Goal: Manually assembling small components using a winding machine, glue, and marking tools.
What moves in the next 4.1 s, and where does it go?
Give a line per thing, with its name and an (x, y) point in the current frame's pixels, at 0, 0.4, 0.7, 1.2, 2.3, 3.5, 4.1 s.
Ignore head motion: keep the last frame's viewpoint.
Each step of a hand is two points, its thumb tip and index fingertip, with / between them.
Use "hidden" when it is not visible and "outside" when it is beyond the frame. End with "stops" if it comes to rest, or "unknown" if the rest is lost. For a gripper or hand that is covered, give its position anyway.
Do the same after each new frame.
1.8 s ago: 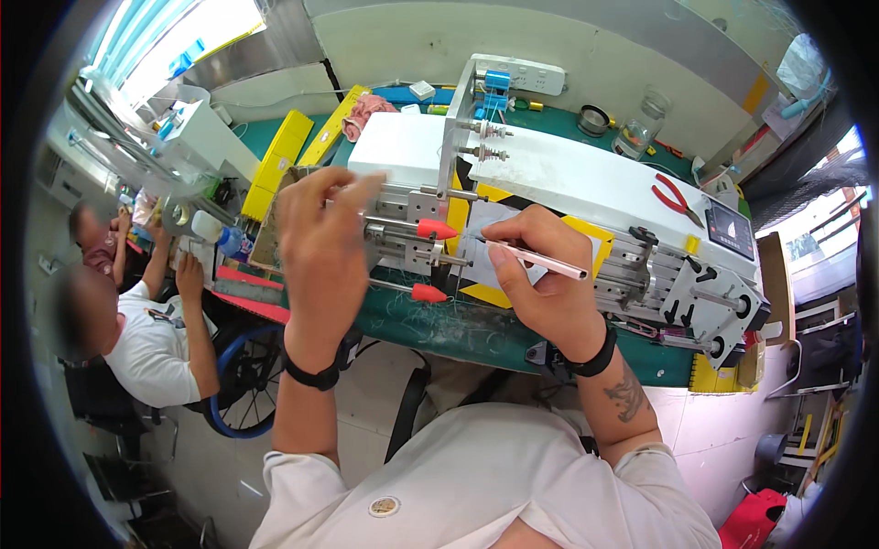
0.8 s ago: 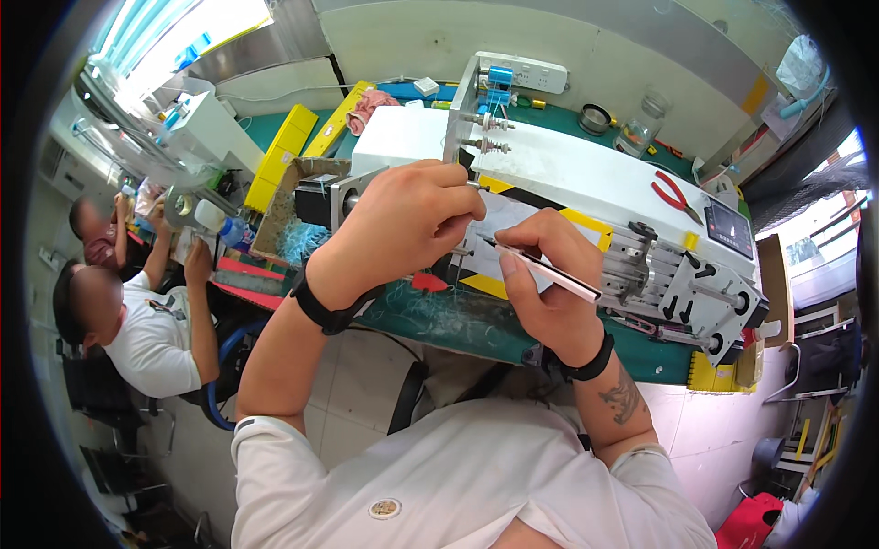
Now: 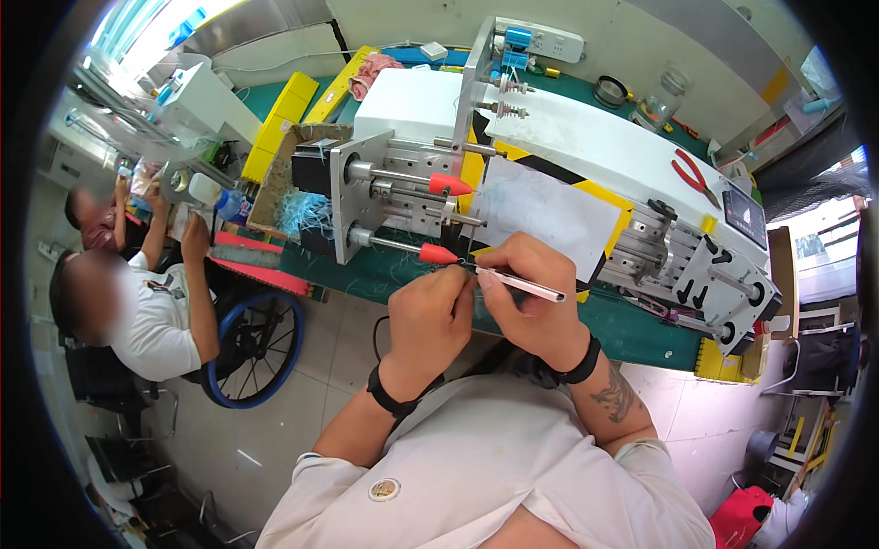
white pen-shaped craft knife: (519, 283) (524, 286) (544, 291) (525, 294) (584, 308) hidden (604, 299)
left hand: (469, 283)/(466, 282) (468, 291)/(466, 295) (295, 253)/(298, 240) (440, 264)/(470, 249) (606, 315)/(632, 296) (635, 331)/(646, 322) (609, 444)/(623, 440)
right hand: (486, 276)/(489, 268) (487, 279)/(489, 271) (502, 282)/(505, 272) (489, 283)/(490, 269) (593, 329)/(592, 308) (587, 323)/(601, 310) (485, 289)/(490, 272)

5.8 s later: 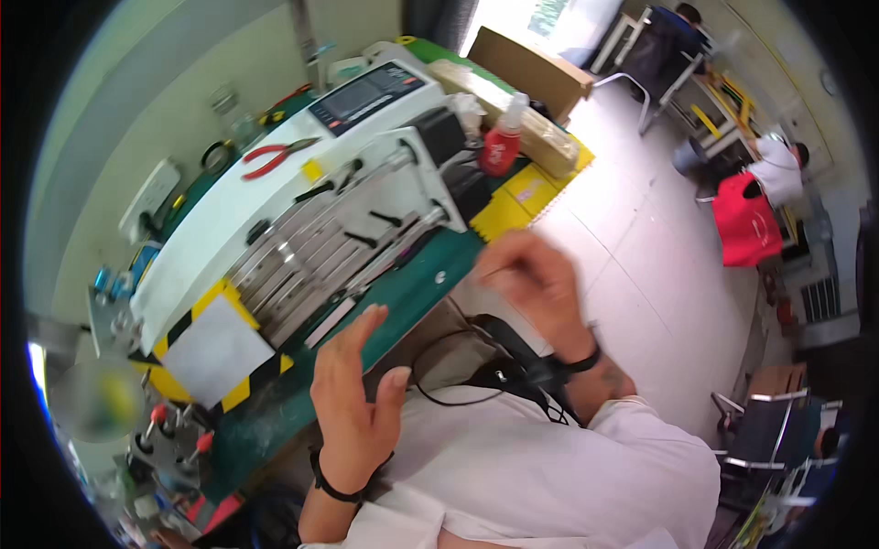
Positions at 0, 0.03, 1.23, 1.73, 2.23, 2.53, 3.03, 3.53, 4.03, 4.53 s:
left hand: (401, 362)/(382, 319) (406, 363)/(387, 315) (285, 248)/(284, 219) (345, 201)/(346, 196) (325, 263)/(322, 265) (345, 295)/(342, 293) (334, 477)/(312, 491) (274, 392)/(264, 409) (462, 309)/(461, 293) (471, 269)/(485, 243)
right hand: (499, 275)/(500, 267) (535, 257)/(534, 252) (462, 301)/(451, 288) (406, 361)/(389, 355) (406, 359)/(392, 355) (412, 348)/(399, 348) (205, 391)/(212, 386) (266, 382)/(253, 370) (481, 281)/(487, 272) (579, 189)/(577, 187)

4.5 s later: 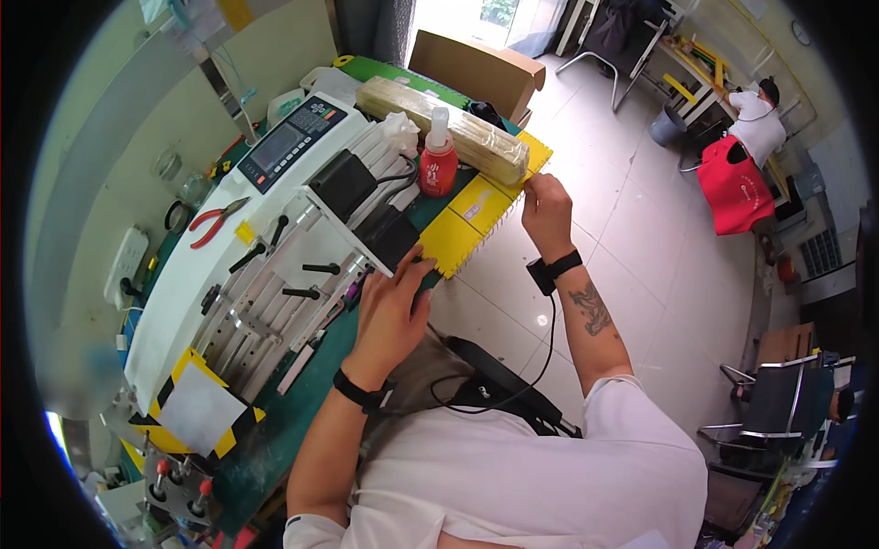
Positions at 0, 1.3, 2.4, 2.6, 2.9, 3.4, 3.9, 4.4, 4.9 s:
left hand: (419, 297)/(429, 268) (418, 299)/(433, 263) (354, 379)/(352, 364) (327, 388)/(316, 380) (335, 368)/(331, 372) (324, 372)/(319, 368) (322, 363)/(326, 362) (340, 345)/(336, 330) (316, 380)/(315, 353)
right hand: (531, 187)/(529, 186) (537, 170)/(538, 171) (382, 365)/(373, 357) (344, 382)/(339, 375) (347, 372)/(341, 364) (333, 368)/(338, 365) (359, 271)/(366, 272) (370, 301)/(372, 296) (373, 344)/(380, 343)

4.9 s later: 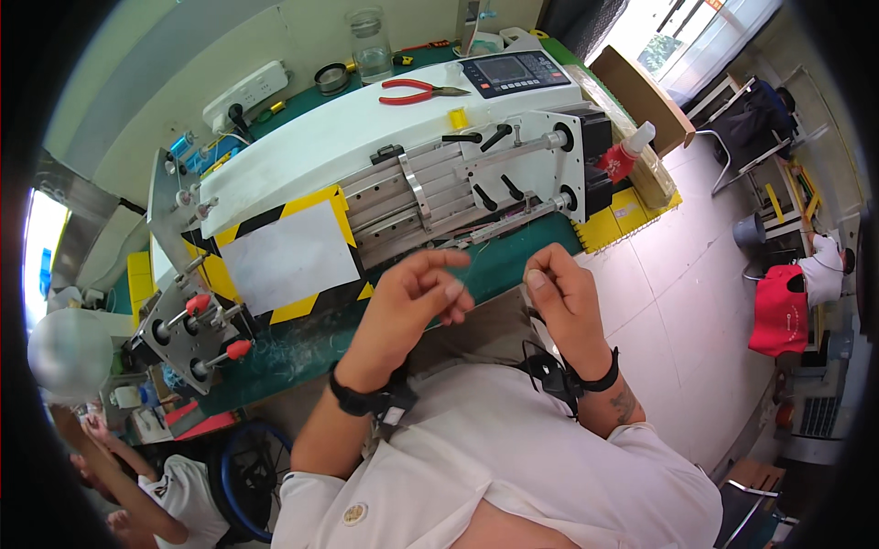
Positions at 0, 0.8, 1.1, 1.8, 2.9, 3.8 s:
left hand: (456, 284)/(461, 260) (297, 412)/(288, 335) (279, 374)/(278, 323) (265, 348)/(271, 323) (265, 324)/(261, 315) (271, 324)/(264, 309)
right hand: (529, 274)/(533, 277) (312, 366)/(297, 351) (288, 344)/(273, 333) (321, 337)/(286, 318) (327, 336)/(274, 322) (340, 323)/(280, 291)

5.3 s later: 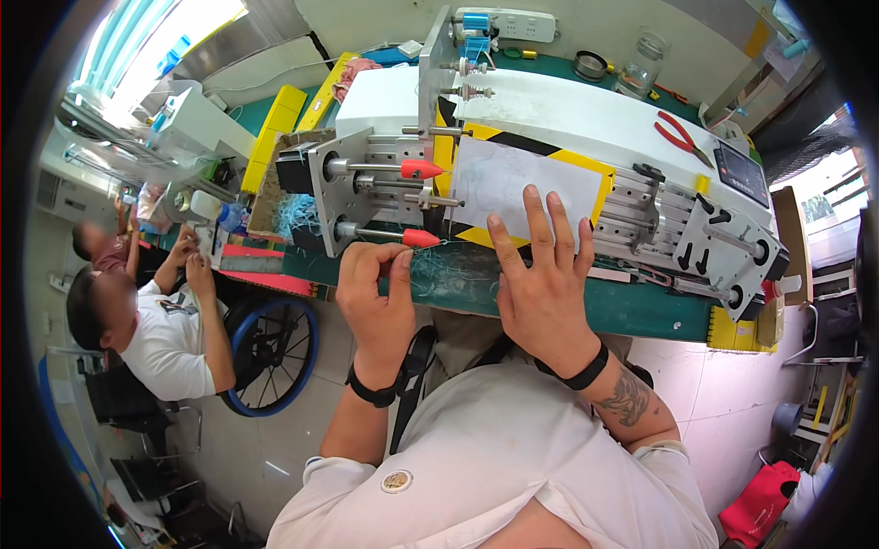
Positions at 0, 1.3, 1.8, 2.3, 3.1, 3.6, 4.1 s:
left hand: (406, 251)/(402, 253) (417, 257)/(417, 257) (420, 258)/(417, 262) (399, 252)/(400, 256) (414, 259)/(414, 263) (394, 254)/(390, 263) (413, 281)/(418, 273)
right hand: (513, 278)/(492, 221) (522, 290)/(511, 235) (526, 289)/(518, 243) (532, 282)/(523, 242) (535, 281)/(521, 242) (630, 333)/(631, 309) (751, 372)/(757, 365)

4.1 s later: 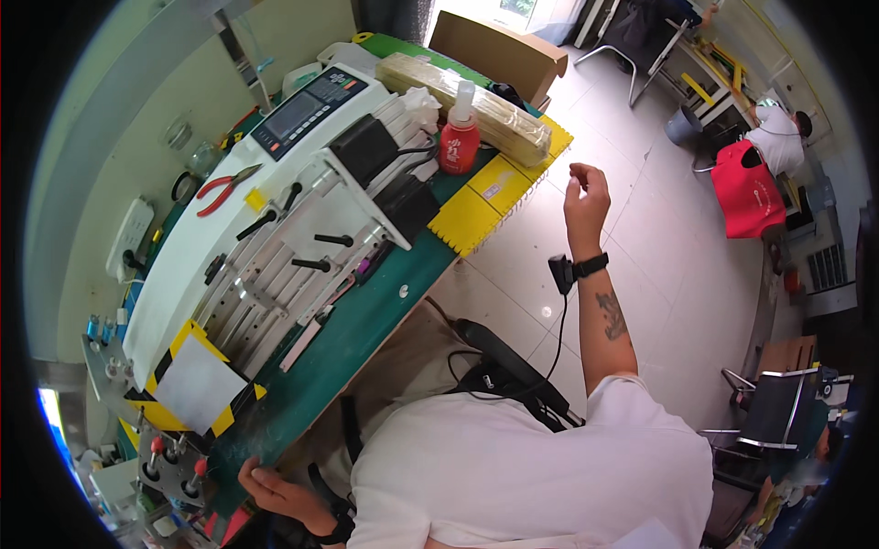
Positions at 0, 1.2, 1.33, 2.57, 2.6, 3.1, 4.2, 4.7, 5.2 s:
left hand: (245, 473)/(249, 459) (437, 296)/(459, 247) (435, 298)/(458, 249) (309, 369)/(306, 366) (305, 369)/(302, 365) (302, 346)/(296, 324) (210, 521)/(175, 479) (186, 476)/(179, 417) (168, 442)/(158, 419)
right hand: (575, 180)/(572, 169) (557, 154)/(558, 154) (573, 149)/(572, 150) (323, 351)/(327, 353) (319, 343)/(326, 344) (319, 195)/(327, 192) (252, 364)/(247, 364) (184, 423)/(169, 422) (208, 404)/(174, 396)

